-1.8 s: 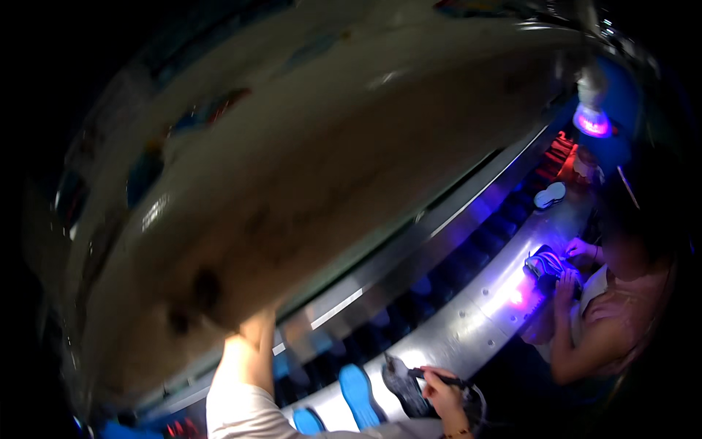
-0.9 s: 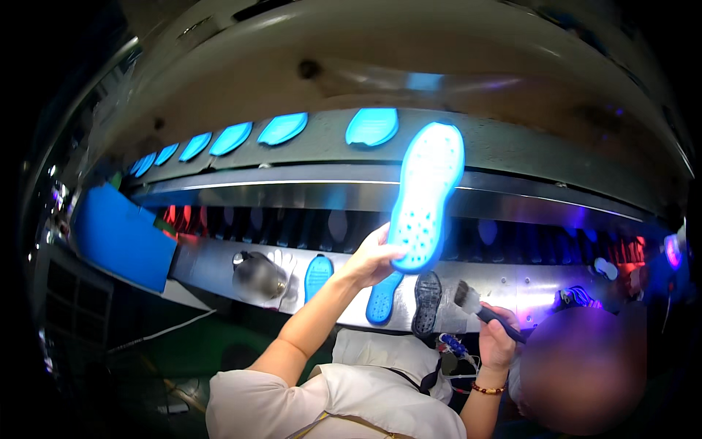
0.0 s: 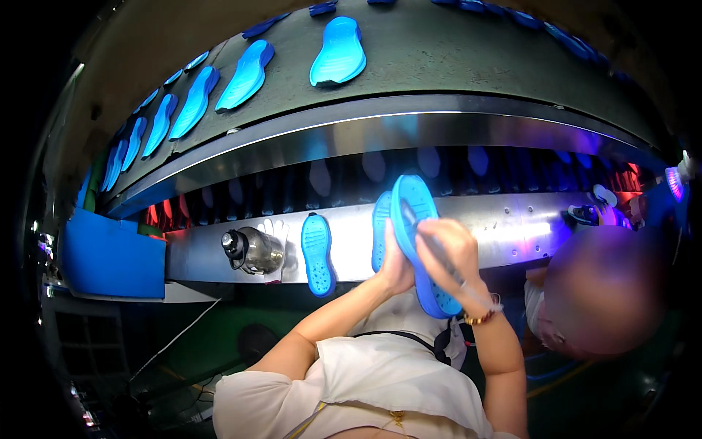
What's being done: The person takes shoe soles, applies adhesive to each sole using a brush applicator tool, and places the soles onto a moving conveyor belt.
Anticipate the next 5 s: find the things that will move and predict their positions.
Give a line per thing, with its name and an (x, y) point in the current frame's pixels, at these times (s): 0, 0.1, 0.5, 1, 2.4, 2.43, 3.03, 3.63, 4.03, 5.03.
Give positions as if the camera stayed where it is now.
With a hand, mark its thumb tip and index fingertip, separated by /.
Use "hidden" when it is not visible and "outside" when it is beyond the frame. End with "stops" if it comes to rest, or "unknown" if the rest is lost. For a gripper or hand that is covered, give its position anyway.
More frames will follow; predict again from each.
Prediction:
black adhesive brush applicator: (432, 246) (430, 281) (452, 249) (467, 241) (477, 288) (483, 289) (499, 261) (477, 233) (485, 234) (494, 233)
blue shoe sole: (422, 247) (401, 230) (421, 238) (411, 197) (470, 214) (468, 216) (445, 224) (436, 224) (428, 211) (462, 144)
left hand: (376, 222)/(427, 220) (359, 210)/(415, 214) (378, 198)/(434, 206) (350, 182)/(431, 183) (429, 194)/(452, 211) (431, 197)/(451, 215) (418, 191)/(432, 213) (398, 179)/(452, 193) (377, 171)/(444, 173) (419, 164)/(458, 153)
right hand: (424, 241)/(426, 231) (424, 290)/(423, 284) (432, 258)/(429, 244) (448, 260)/(445, 246) (460, 299)/(455, 285) (464, 295)/(459, 280) (486, 272)/(480, 260) (469, 238)/(470, 226) (472, 245)/(473, 231) (490, 246)/(488, 229)

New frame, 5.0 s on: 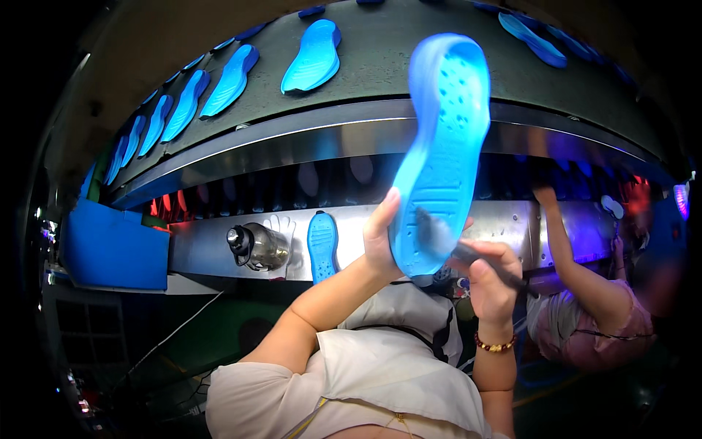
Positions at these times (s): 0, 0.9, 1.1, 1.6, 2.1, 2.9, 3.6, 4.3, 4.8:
black adhesive brush applicator: (474, 257) (482, 298) (477, 302) (504, 283) (503, 238) (511, 274) (527, 264) (523, 222) (468, 280)
blue shoe sole: (441, 157) (479, 186) (470, 235) (446, 244) (460, 230) (384, 49) stops
blue shoe sole: (532, 40) (532, 40) (532, 40) (532, 40) (532, 40) (577, 69) (564, 100) (484, 229) (451, 216)
left hand: (388, 181)/(438, 167) (424, 164)/(459, 177) (455, 204)/(463, 219) (443, 220)/(446, 236) (436, 213)/(455, 220) (540, 62)/(523, 60) (483, 102)/(473, 98) (430, 197)/(489, 221) (407, 194)/(456, 207)
right hand: (468, 271)/(467, 252) (459, 305)/(455, 291) (468, 299)/(460, 290) (494, 290)/(488, 275) (500, 242)/(500, 232) (505, 268)/(501, 261) (522, 261)/(517, 250) (523, 224)/(519, 211) (459, 269)/(460, 262)

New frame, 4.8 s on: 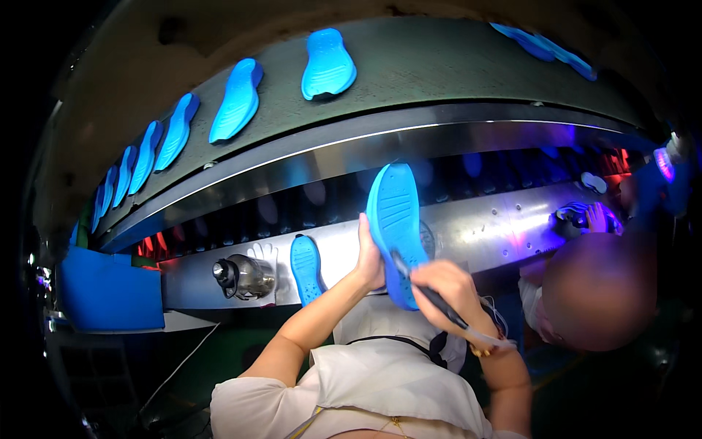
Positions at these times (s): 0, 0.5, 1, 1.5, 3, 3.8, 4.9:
black adhesive brush applicator: (430, 293) (452, 282) (456, 285) (479, 266) (455, 312) (475, 292) (468, 312)
blue shoe sole: (398, 234) (417, 246) (398, 211) (402, 179) (452, 236) (421, 257) (395, 226)
left hand: (361, 213)/(415, 217) (371, 212)/(428, 221) (339, 199)/(422, 196) (320, 179)/(404, 163) (401, 227)/(434, 226) (385, 221)/(407, 237) (331, 190)/(401, 178)
right hand: (420, 284)/(418, 277) (442, 282)/(438, 264) (445, 289)/(441, 275) (462, 279)/(460, 264) (437, 318)/(431, 306) (464, 295)/(460, 284) (445, 312)/(443, 300)

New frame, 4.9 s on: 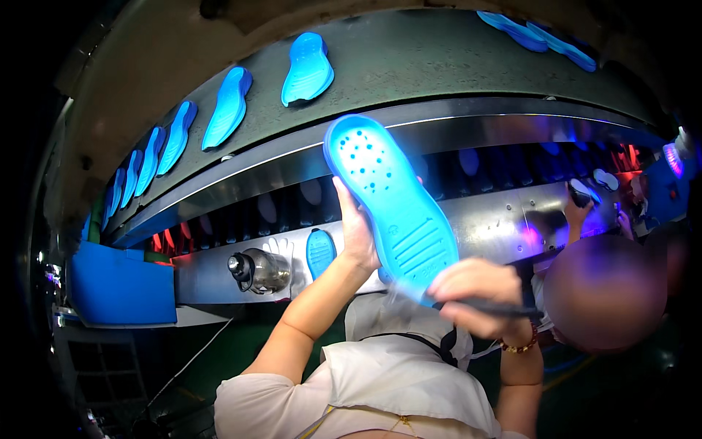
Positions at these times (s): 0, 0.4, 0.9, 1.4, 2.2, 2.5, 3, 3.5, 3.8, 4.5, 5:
black adhesive brush applicator: (472, 303) (479, 263) (475, 266) (478, 284) (506, 271) (497, 254) (485, 267) (491, 264) (499, 259) (497, 262) (495, 267)
blue shoe sole: (393, 206) (394, 183) (428, 149) (450, 144) (460, 238) (471, 230) (448, 216) (438, 212) (435, 211) (394, 55) (394, 55)
blue shoe sole: (513, 32) (513, 32) (513, 32) (513, 32) (513, 32) (513, 32) (513, 32) (513, 32) (513, 32) (513, 32) (511, 55)
left hand: (333, 176)/(405, 165) (331, 149)/(400, 139) (384, 169)/(425, 159) (397, 149)/(442, 151) (459, 208)/(455, 229) (441, 200)/(457, 217) (427, 201)/(442, 212) (429, 211)/(436, 212) (426, 212)/(429, 212) (372, 72)/(406, 68) (547, 51)/(532, 32)
right hand: (447, 302)/(445, 290) (474, 273)/(471, 255) (467, 269)/(466, 250) (463, 290)/(460, 277) (499, 280)/(491, 266) (496, 259)/(488, 244) (468, 261)/(468, 251) (451, 267)/(440, 252) (469, 259)/(461, 243) (483, 248)/(499, 223) (486, 256)/(503, 233)

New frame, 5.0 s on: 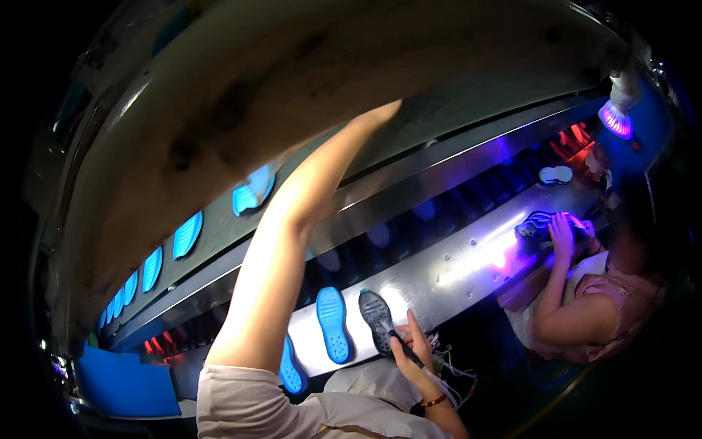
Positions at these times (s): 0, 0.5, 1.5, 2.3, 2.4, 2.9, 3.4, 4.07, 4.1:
black adhesive brush applicator: (405, 348) (407, 346) (358, 360) (368, 298) (362, 296) (357, 373) (341, 329) (366, 368) (368, 359)
blue shoe sole: (339, 132) (312, 199) (301, 333) (325, 345) (332, 344) (313, 335) (312, 338) (254, 307) (254, 306)
left hand: (405, 87)/(387, 71) (300, 235)/(291, 225) (311, 335)/(324, 318) (300, 317)/(353, 313) (304, 317)/(353, 309) (288, 311)/(343, 307) (280, 308)/(336, 300) (228, 303)/(279, 272) (227, 302)/(278, 270)
right hand: (392, 340)/(409, 311) (389, 338)/(405, 304) (359, 367)/(324, 341) (361, 297)/(357, 287) (350, 297)/(348, 288) (349, 365)/(345, 356) (337, 349)/(330, 335) (355, 377)/(341, 369) (357, 369)/(345, 359)

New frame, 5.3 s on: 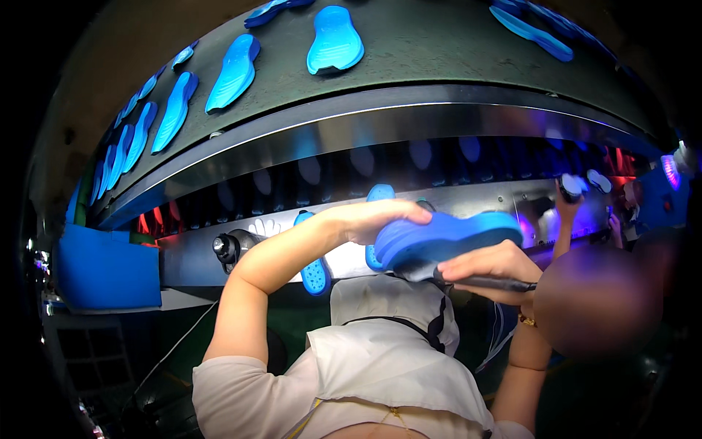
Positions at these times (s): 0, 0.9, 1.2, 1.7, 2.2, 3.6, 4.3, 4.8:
black adhesive brush applicator: (474, 280) (486, 269) (479, 238) (488, 252) (477, 282) (482, 259) (514, 247) (501, 206)
blue shoe sole: (448, 239) (413, 215) (412, 211) (402, 200) (394, 168) (472, 206) (448, 214) (464, 204)
left hand: (426, 204)/(437, 225) (369, 172)/(394, 193) (371, 166)/(430, 177) (350, 161)/(419, 159) (336, 126)/(412, 122) (446, 172)/(459, 192) (434, 186)/(436, 202) (457, 194)/(462, 194)
right hand: (464, 286)/(456, 274) (476, 278)/(474, 261) (465, 243)/(464, 227) (456, 266)/(456, 254) (463, 288)/(459, 270) (474, 266)/(466, 253) (501, 258)/(496, 244) (470, 206)/(469, 212)

